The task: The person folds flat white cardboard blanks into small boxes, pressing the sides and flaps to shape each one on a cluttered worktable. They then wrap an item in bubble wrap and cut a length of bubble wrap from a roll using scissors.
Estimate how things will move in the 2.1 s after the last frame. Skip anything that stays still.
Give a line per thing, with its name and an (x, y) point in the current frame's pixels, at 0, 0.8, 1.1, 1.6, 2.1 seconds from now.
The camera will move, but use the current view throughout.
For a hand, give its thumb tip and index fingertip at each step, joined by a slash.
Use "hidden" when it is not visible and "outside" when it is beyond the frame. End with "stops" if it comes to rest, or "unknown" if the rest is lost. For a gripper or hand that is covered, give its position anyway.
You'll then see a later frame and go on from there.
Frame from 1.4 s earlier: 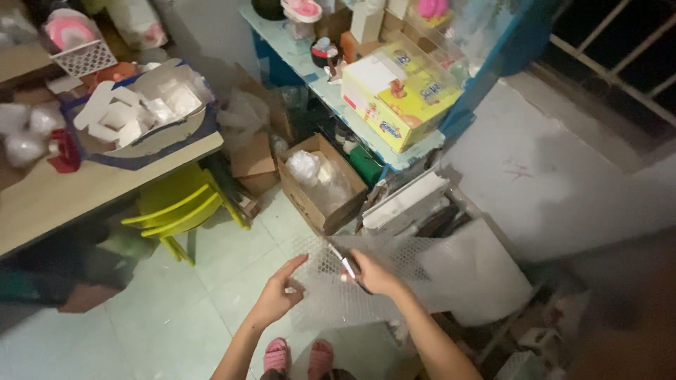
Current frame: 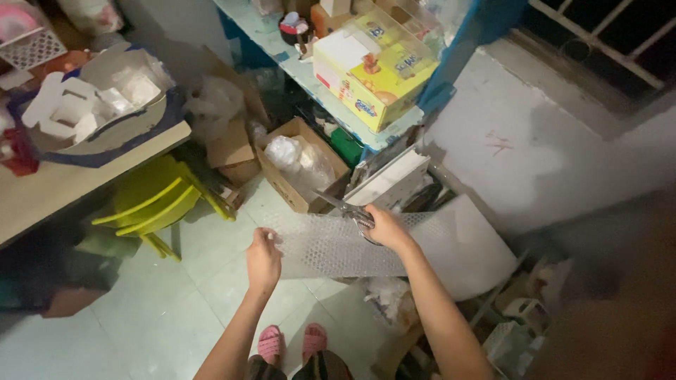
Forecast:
metal scissors: (346, 209) (351, 322) (342, 303) (347, 301) (348, 298)
strip of clear bubble wrap: (343, 246) (353, 235) stops
left hand: (271, 241)/(271, 235) (271, 215)/(269, 214) (268, 220)/(268, 221) stops
right hand: (364, 229)/(365, 214) (352, 323)/(341, 341) (346, 297)/(329, 317) (352, 298)/(339, 317) (354, 295)/(337, 316)

